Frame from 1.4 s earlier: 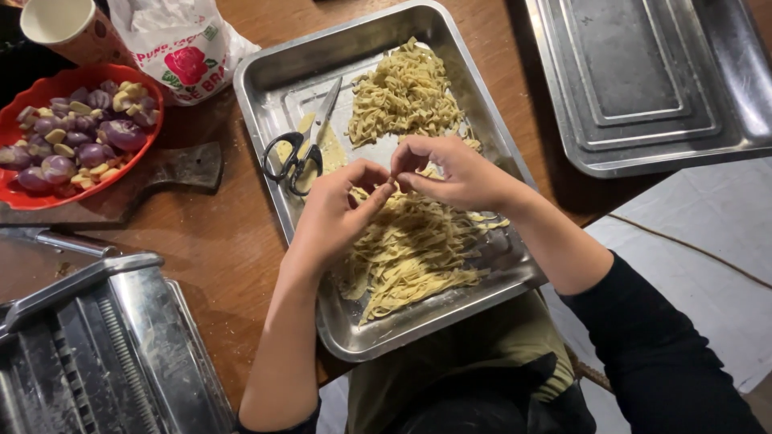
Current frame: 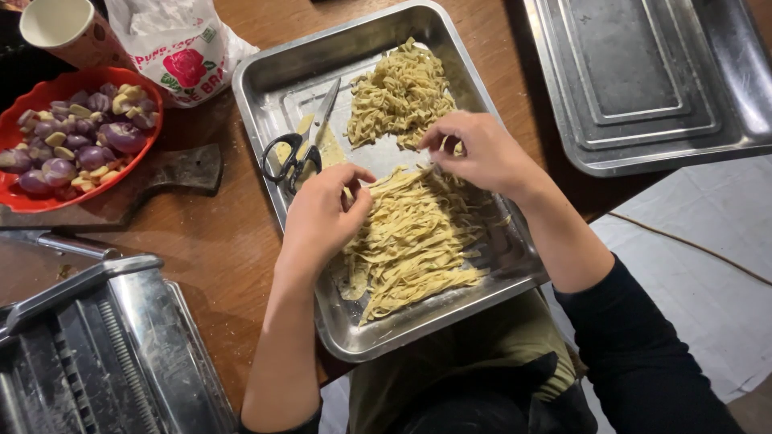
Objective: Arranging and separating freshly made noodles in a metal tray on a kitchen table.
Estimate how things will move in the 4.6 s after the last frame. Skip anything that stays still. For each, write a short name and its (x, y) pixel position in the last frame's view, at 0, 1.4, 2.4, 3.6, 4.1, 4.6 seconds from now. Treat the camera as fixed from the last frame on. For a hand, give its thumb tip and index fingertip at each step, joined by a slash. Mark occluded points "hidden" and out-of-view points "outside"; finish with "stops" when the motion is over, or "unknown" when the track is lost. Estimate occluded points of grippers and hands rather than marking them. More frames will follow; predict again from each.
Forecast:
left hand: (365, 195)/(374, 185) (389, 184)/(389, 177) (372, 179)/(369, 188) (371, 180)/(365, 183) (396, 194)/(395, 167) (385, 188)/(384, 188)
right hand: (436, 157)/(429, 149) (407, 171)/(402, 165) (424, 169)/(417, 168) (451, 173)/(459, 167) (408, 177)/(406, 170) (403, 182)/(402, 184)

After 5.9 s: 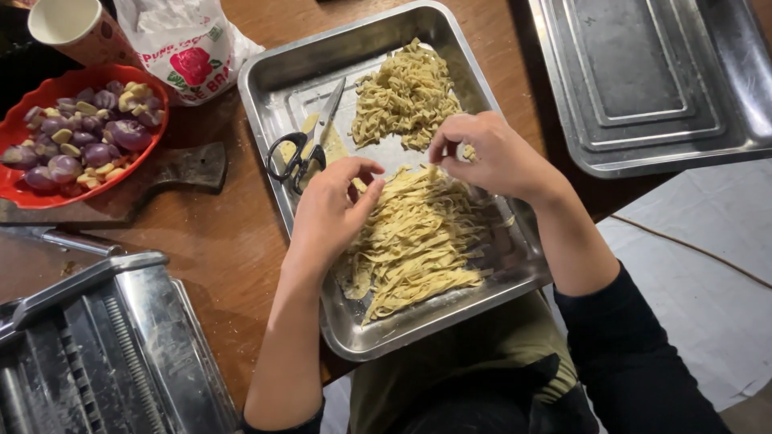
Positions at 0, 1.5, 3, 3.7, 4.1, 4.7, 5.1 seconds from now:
fresh noodle strand: hidden hidden hidden (374, 161) (378, 144) (373, 159) (392, 145)
left hand: (382, 184)/(382, 174) (372, 181)/(370, 173) (362, 182)/(369, 180) (383, 174)/(380, 166) (357, 152)/(362, 152) (364, 158)/(367, 158) (366, 163)/(366, 144)
right hand: (440, 166)/(436, 165) (422, 167)/(415, 164) (432, 108)/(419, 111) (380, 161)/(376, 150) (400, 134)/(398, 132) (394, 167)/(375, 141) (401, 152)/(395, 145)

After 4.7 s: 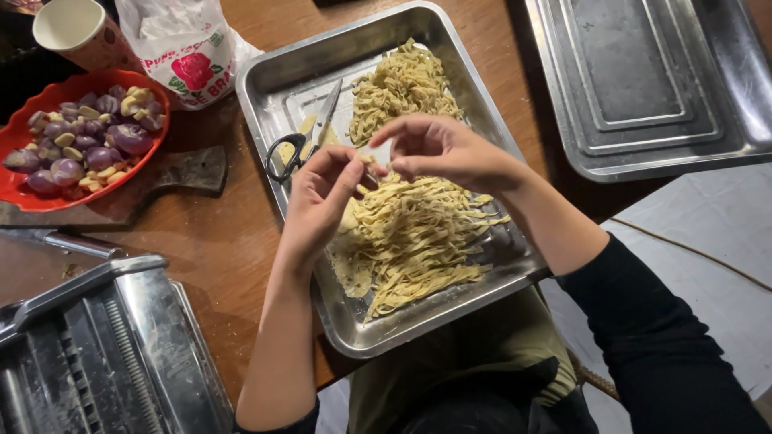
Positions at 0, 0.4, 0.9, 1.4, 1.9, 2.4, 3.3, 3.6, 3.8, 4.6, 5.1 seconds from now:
fresh noodle strand: (372, 162) (390, 148) (411, 151) (385, 181) (397, 177) hidden hidden hidden hidden hidden hidden
small clump of fresh noodles: hidden hidden hidden hidden hidden hidden (416, 139) (415, 140) (414, 141) (430, 110) (428, 96)
left hand: (363, 161)/(366, 160) (365, 166)/(365, 147) (375, 172)/(371, 150) (380, 175)/(371, 150) (376, 192)/(380, 180) (382, 186)/(382, 172) (373, 192)/(376, 185) (373, 188)/(376, 182) stops
right hand: (393, 169)/(373, 144) (399, 154)/(394, 148) (418, 149)/(415, 145) (388, 188)/(396, 195) (415, 170)/(426, 172) (413, 169)/(401, 164) (414, 148)/(416, 133) (418, 138)/(419, 131) (421, 147)/(421, 138) (424, 118)/(426, 96) (431, 95)/(434, 86)

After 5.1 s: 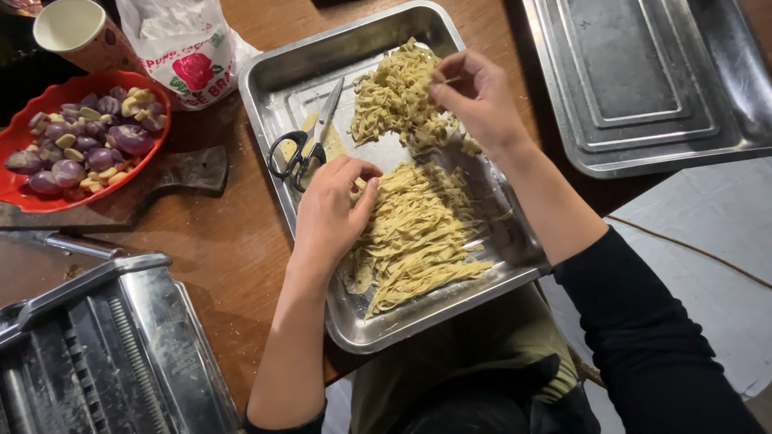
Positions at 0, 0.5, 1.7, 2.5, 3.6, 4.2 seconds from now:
small clump of fresh noodles: (428, 94) (420, 108) (374, 145) (403, 164) (392, 159) (408, 167)
left hand: (376, 181)/(376, 180) (388, 177)/(382, 161) (354, 151)/(359, 146) (375, 184)/(370, 187) (390, 181)/(386, 172) (377, 190)/(374, 190)
right hand: (431, 93)/(434, 84) (434, 100)/(429, 89) (392, 157)/(387, 165) (418, 149)/(424, 146) (400, 152)/(393, 145) (422, 146)/(417, 143)

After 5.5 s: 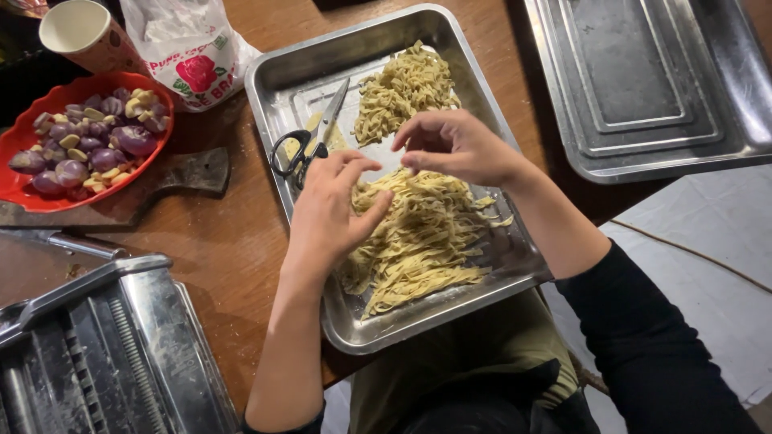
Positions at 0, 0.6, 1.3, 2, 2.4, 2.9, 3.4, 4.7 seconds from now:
fresh noodle strand: hidden hidden hidden hidden (424, 148) (419, 136) (404, 174) (406, 171)
left hand: (388, 199)/(379, 179) (389, 208)/(390, 199) (387, 183)/(386, 172) (385, 199)/(387, 196) (385, 199)/(388, 195) (385, 187)/(388, 175) (403, 196)/(398, 185) (385, 196)/(378, 195)
right hand: (403, 159)/(393, 149) (426, 188)/(409, 175) (411, 174)/(407, 173) (429, 170)/(431, 163) (430, 153)/(434, 144) (423, 122)/(420, 110) (412, 164)/(409, 159) (429, 152)/(422, 146)

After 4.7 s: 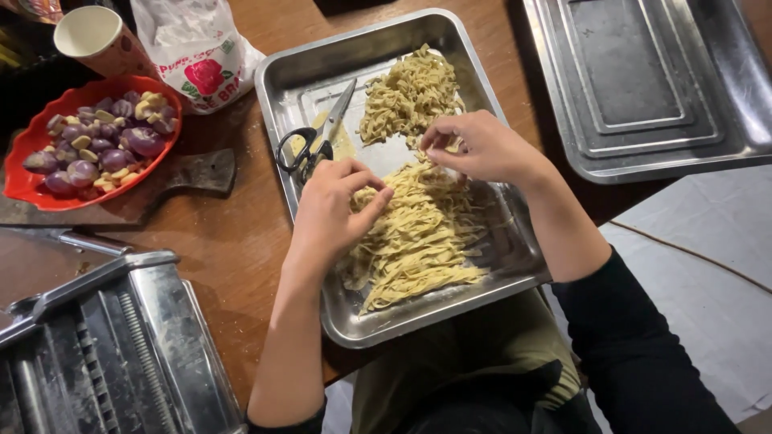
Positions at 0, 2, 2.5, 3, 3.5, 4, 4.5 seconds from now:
fresh noodle strand: hidden hidden hidden (382, 112) (386, 155) (396, 167) hidden
left hand: (387, 195)/(380, 195) (336, 259)/(334, 248) (345, 221)/(344, 211) (368, 178)/(353, 140) (377, 171)/(379, 162) (386, 175)/(381, 165) (377, 194)/(383, 190)
right hand: (430, 152)/(423, 147) (476, 128)/(460, 87) (382, 116)/(381, 108) (390, 103)/(388, 96) (404, 149)/(396, 139) (411, 166)/(405, 152) (450, 148)/(446, 140)

